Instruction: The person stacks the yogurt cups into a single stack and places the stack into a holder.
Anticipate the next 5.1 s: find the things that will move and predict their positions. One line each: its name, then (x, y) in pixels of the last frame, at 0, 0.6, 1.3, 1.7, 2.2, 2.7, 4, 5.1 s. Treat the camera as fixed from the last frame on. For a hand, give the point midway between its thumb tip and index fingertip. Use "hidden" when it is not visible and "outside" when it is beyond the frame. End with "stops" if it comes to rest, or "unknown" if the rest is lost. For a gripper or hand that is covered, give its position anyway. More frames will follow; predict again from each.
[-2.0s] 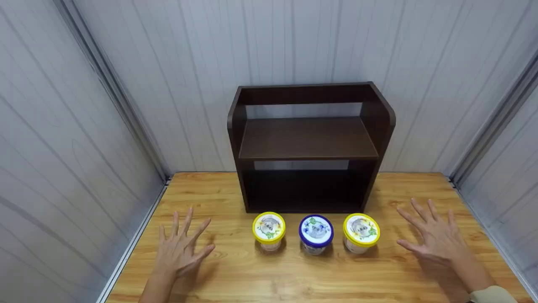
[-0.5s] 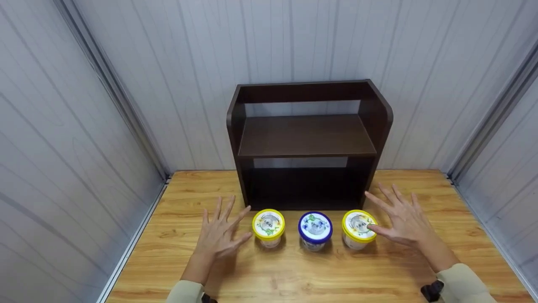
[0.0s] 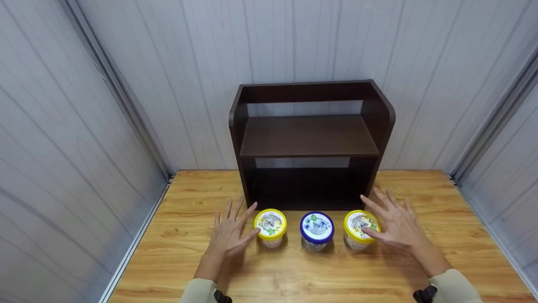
yogurt cup with yellow lid: (361, 230) (361, 230) (361, 230) (362, 230) (361, 230) (361, 230) (357, 210) (335, 189)
left hand: (255, 215) (259, 215) (262, 219) stops
right hand: (359, 212) (358, 215) (358, 219) (359, 221) (359, 225) (359, 225) (355, 205) (333, 185)

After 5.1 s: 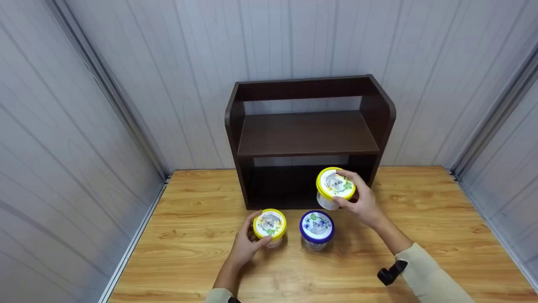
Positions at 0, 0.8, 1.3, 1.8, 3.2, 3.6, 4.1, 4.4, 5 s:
yogurt cup with yellow lid: (335, 188) (309, 192) (294, 195) (282, 199) (272, 212) stops
right hand: (333, 184) (307, 188) (291, 191) (280, 195) (269, 207) (268, 207) (268, 208) (270, 207) (283, 204)

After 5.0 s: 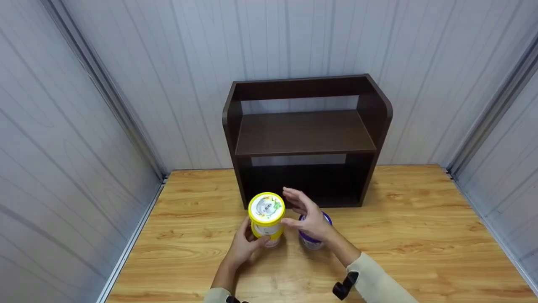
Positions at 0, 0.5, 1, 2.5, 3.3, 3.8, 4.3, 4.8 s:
yogurt cup with blue lid: (314, 237) (314, 237) (314, 237) (312, 230) (312, 230) (313, 229) (314, 226) (316, 221)
right hand: (281, 203) (293, 204) (305, 208) (315, 224) (313, 228) (314, 227) (315, 223) (316, 218)

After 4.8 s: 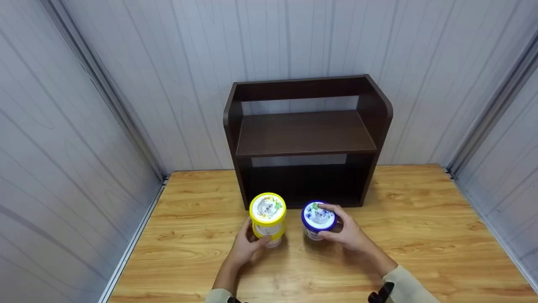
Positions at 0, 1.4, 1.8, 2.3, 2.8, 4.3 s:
yogurt cup with blue lid: (319, 221) (311, 196) (306, 188) (295, 181) (282, 183) (266, 196)
right hand: (317, 218) (310, 194) (305, 186) (294, 180) (281, 181) (266, 192)

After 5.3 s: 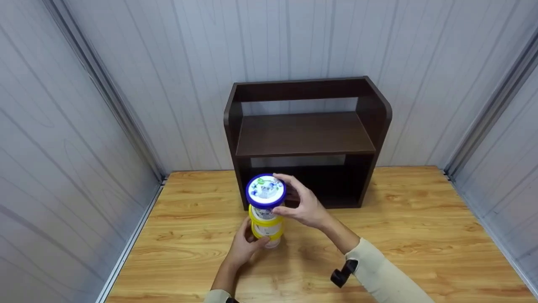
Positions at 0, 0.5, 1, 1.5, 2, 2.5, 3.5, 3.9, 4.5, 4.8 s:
right hand: (271, 192) (280, 193) (285, 203) (284, 213) (284, 219) (279, 222) (273, 225) stops

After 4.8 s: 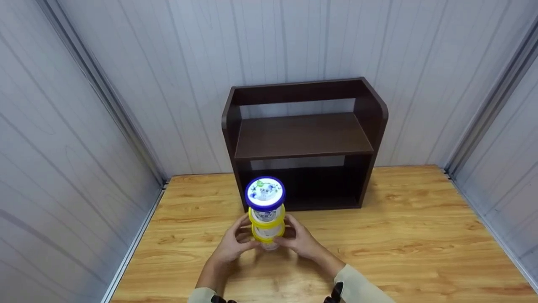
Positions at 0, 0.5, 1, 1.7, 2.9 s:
left hand: (253, 224) (239, 205) (229, 183) (225, 148) (227, 125)

